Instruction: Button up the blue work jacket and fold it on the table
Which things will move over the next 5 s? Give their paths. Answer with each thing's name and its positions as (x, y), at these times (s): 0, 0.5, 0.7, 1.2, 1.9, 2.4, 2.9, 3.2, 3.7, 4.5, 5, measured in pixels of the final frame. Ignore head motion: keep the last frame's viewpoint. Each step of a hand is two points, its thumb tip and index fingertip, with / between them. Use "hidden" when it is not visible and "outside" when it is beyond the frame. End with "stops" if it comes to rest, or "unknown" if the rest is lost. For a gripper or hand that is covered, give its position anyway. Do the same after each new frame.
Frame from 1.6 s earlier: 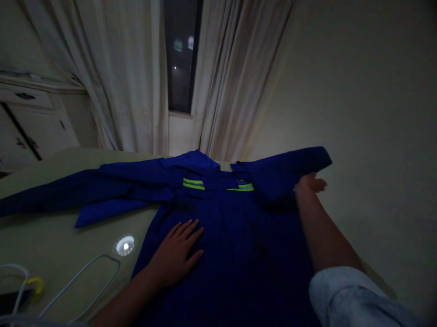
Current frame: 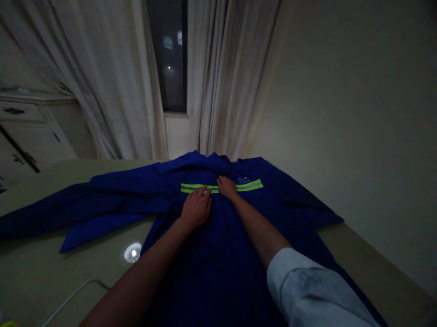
blue work jacket with reflective stripes: (227, 225) (234, 227) (234, 227) (232, 228) (235, 241) (235, 245) (235, 241) stops
left hand: (211, 203)/(210, 196) (212, 198)/(204, 187) (211, 198)/(204, 187) (211, 198)/(204, 187) (213, 204)/(216, 199) outside outside outside outside outside outside
right hand: (218, 181)/(218, 183) (222, 178)/(224, 176) (229, 179)/(229, 177) (226, 193)/(221, 187) outside/(241, 320) outside outside outside outside outside outside

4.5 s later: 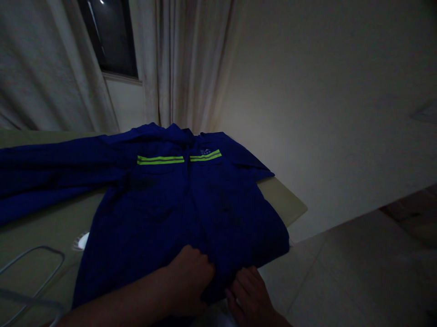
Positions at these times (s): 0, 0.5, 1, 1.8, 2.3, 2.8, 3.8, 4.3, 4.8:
right hand: (231, 287)/(230, 293) (238, 292)/(236, 299) (244, 284)/(242, 289) (251, 259)/(256, 270) (251, 248)/(254, 256) unknown

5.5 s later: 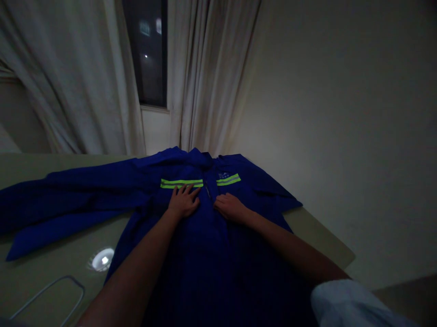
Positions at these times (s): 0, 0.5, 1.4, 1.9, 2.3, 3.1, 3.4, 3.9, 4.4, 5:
blue work jacket with reflective stripes: (218, 220) (224, 224) (239, 247) (235, 243) (237, 245) (235, 244) (234, 242) (232, 239) stops
left hand: (199, 198)/(199, 188) (199, 198)/(199, 188) outside outside outside outside outside outside outside outside
right hand: (215, 208)/(216, 208) outside outside outside outside outside outside outside outside outside

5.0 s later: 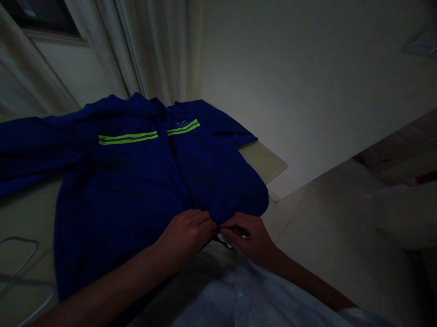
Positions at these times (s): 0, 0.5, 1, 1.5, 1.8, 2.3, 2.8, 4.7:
left hand: (216, 230)/(214, 233) (217, 229)/(213, 233) (216, 227)/(219, 228) (217, 226)/(221, 230) (216, 226)/(219, 231) (219, 242)/(220, 244) (222, 249)/(225, 249) unknown
right hand: (221, 231)/(220, 230) (219, 230)/(218, 231) (222, 229)/(221, 227) (222, 229)/(226, 229) (221, 232)/(224, 231) (219, 234)/(222, 234) (213, 223)/(213, 219) (163, 116)/(163, 112)

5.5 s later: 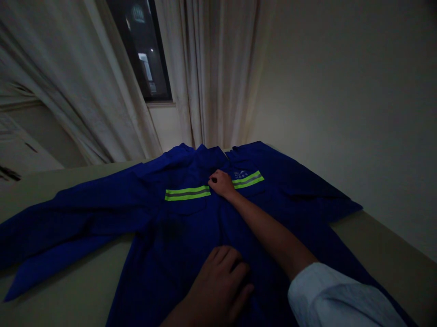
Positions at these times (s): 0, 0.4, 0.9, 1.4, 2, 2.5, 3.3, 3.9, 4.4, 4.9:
blue work jacket with reflective stripes: (224, 229) (225, 231) (235, 264) (236, 273) (239, 290) (245, 307) (242, 291) (239, 281) (238, 278) (238, 277)
left hand: (249, 287)/(251, 276) (250, 285)/(249, 277) (243, 276)/(244, 274) outside outside unknown
right hand: (211, 180)/(209, 180) (211, 186)/(209, 183) (246, 314)/(248, 290) outside outside unknown

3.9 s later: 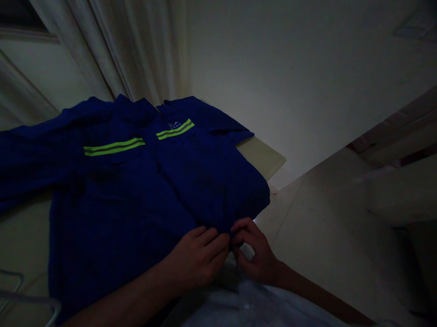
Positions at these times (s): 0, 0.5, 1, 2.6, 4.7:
blue work jacket with reflective stripes: (170, 179) (170, 179) (170, 179) (171, 170) (176, 168)
left hand: (226, 251)/(224, 252) (226, 252)/(223, 255) (226, 253)/(223, 255) (175, 187)/(173, 174) (173, 186)/(173, 175)
right hand: (237, 248)/(232, 246) (237, 250)/(234, 249) (237, 250)/(234, 248) (144, 116)/(144, 102) (231, 100)/(234, 101)

